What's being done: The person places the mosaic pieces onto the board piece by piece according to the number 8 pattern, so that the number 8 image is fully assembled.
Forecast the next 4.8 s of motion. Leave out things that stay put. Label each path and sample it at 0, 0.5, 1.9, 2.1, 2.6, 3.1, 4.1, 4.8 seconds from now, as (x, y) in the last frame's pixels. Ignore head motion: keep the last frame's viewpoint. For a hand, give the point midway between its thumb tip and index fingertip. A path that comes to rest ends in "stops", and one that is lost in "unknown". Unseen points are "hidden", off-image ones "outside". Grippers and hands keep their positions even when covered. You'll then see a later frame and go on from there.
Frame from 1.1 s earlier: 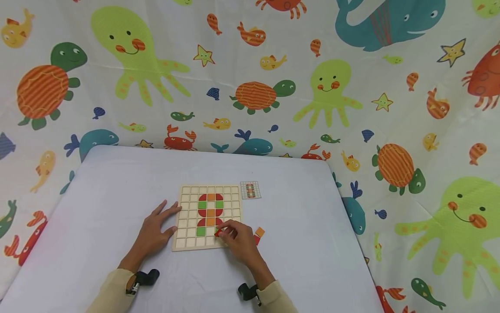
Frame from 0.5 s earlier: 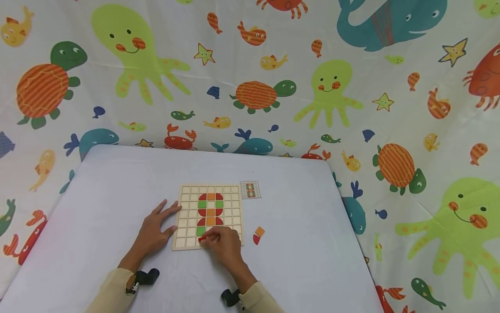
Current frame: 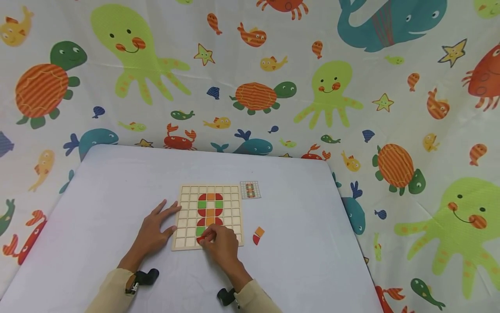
orange square mosaic piece: (260, 231) (260, 231) (258, 231) (257, 232) (240, 228) (215, 235) (209, 240) (209, 240)
right hand: (195, 240) (196, 239) (255, 233) (254, 233) (238, 228) (212, 233) (206, 237) (247, 237)

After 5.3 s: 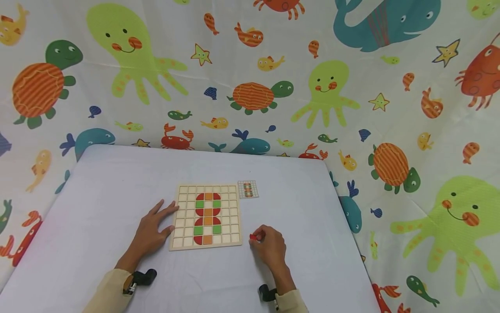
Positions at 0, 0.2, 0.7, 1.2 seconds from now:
red quarter-circle mosaic piece: (253, 237) (255, 235) (238, 235) hidden
right hand: (249, 240) (252, 239) (234, 236) unknown

